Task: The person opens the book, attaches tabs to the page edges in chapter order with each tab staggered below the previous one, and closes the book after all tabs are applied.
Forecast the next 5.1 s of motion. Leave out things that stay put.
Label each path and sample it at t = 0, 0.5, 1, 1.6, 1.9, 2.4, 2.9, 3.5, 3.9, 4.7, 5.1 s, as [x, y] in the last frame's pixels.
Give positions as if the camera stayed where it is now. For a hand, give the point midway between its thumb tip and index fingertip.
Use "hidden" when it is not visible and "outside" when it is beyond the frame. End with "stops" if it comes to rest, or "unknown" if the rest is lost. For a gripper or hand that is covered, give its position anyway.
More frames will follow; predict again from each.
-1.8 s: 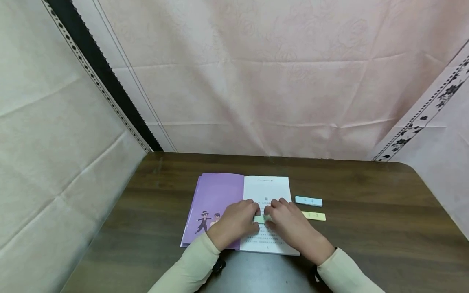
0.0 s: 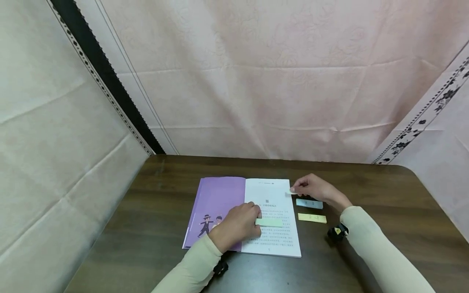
green sticky tab pad: [268, 222] [268, 221] [268, 220] [268, 220] [269, 220] [268, 220] [269, 220] [269, 220] [269, 220] [283, 212] [303, 188]
right hand: [290, 191] [289, 197] [288, 197] [294, 194] [292, 194] [291, 195] [290, 197] [290, 193] [267, 221] [281, 213] [298, 189]

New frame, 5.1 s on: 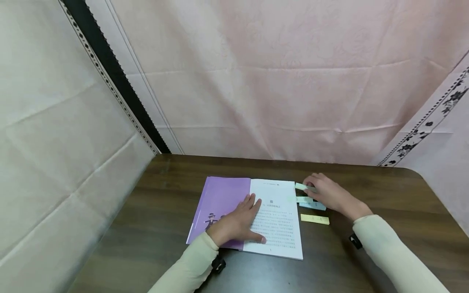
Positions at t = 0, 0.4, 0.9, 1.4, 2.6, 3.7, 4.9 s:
single green sticky tab: [303, 199] [303, 199] hidden hidden [229, 191] [203, 188] [203, 190]
right hand: [302, 190] [309, 190] [285, 187] [280, 188] [256, 206] [242, 233] [252, 227]

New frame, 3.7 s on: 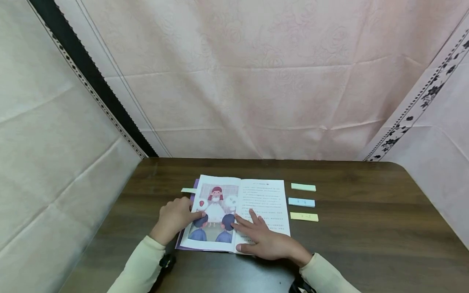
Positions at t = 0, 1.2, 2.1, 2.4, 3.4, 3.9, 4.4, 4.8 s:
left hand: [197, 216] [236, 218] [236, 218] [236, 218] [240, 222] [242, 227] [243, 227] [238, 201]
right hand: [231, 235] [242, 228] [265, 192] [265, 192] [278, 186] [274, 202] [261, 197] [240, 208]

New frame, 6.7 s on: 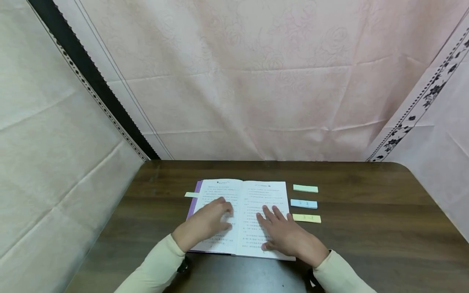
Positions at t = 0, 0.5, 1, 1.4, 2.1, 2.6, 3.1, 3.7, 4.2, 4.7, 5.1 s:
left hand: [229, 222] [240, 224] [240, 223] [239, 225] [240, 224] [240, 224] [240, 225] [240, 224] [242, 226] [250, 210] [242, 210]

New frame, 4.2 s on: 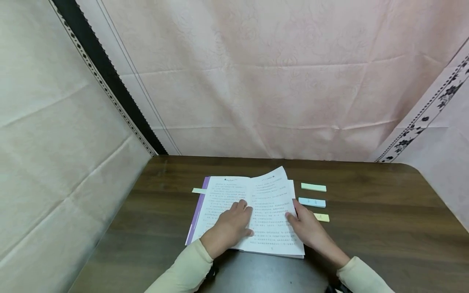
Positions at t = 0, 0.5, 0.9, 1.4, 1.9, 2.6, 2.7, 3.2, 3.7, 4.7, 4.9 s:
left hand: [250, 223] [259, 207] [251, 207] [221, 200] [212, 208] [204, 214] [207, 210] [248, 224] [251, 224] stops
right hand: [286, 205] [262, 200] [258, 217] [267, 237] [265, 238] [265, 238] [265, 238] [265, 239] [265, 238] [276, 191] [275, 192]

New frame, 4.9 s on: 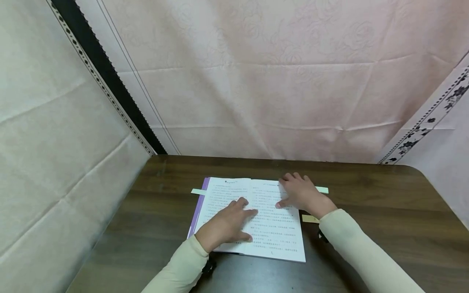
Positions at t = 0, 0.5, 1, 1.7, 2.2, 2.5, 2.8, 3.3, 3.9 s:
left hand: [253, 227] [253, 227] [253, 226] [254, 214] [229, 195] [212, 203] [202, 212] [228, 215] [242, 220]
right hand: [276, 193] [279, 183] [282, 192] [258, 216] [241, 224] [243, 233] [242, 237] stops

